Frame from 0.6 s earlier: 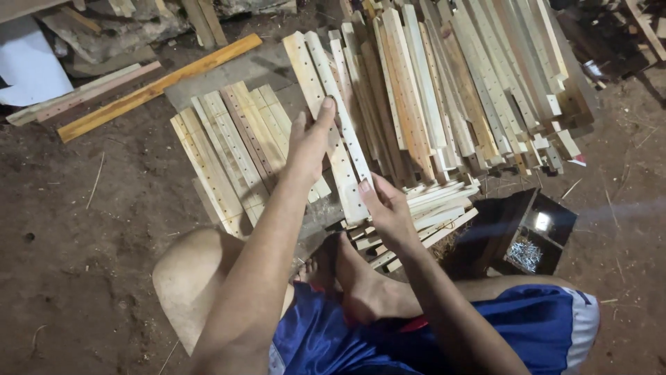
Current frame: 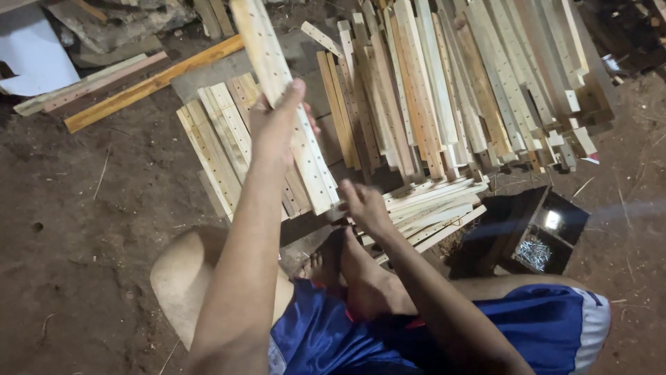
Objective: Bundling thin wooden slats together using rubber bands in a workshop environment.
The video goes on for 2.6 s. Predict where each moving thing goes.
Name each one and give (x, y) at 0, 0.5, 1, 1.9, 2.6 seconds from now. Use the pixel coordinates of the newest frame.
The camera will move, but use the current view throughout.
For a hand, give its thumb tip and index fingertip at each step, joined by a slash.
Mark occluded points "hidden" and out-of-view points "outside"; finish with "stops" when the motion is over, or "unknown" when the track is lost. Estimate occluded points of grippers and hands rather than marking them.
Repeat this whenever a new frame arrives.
bunch of pale drilled wooden slats: (285, 104) (280, 106) (292, 113) (382, 130) (409, 168)
orange-brown drilled wooden slat: (335, 109) (335, 109) (327, 132) (408, 125) (443, 168)
left hand: (296, 83)/(291, 94) (289, 80)/(283, 97) (306, 87)/(297, 100) (410, 109)/(395, 114) (439, 148)/(436, 134)
right hand: (347, 182)/(340, 192) (336, 166)/(346, 162) (341, 192)/(341, 198) (483, 214)/(438, 194) (399, 260)/(398, 239)

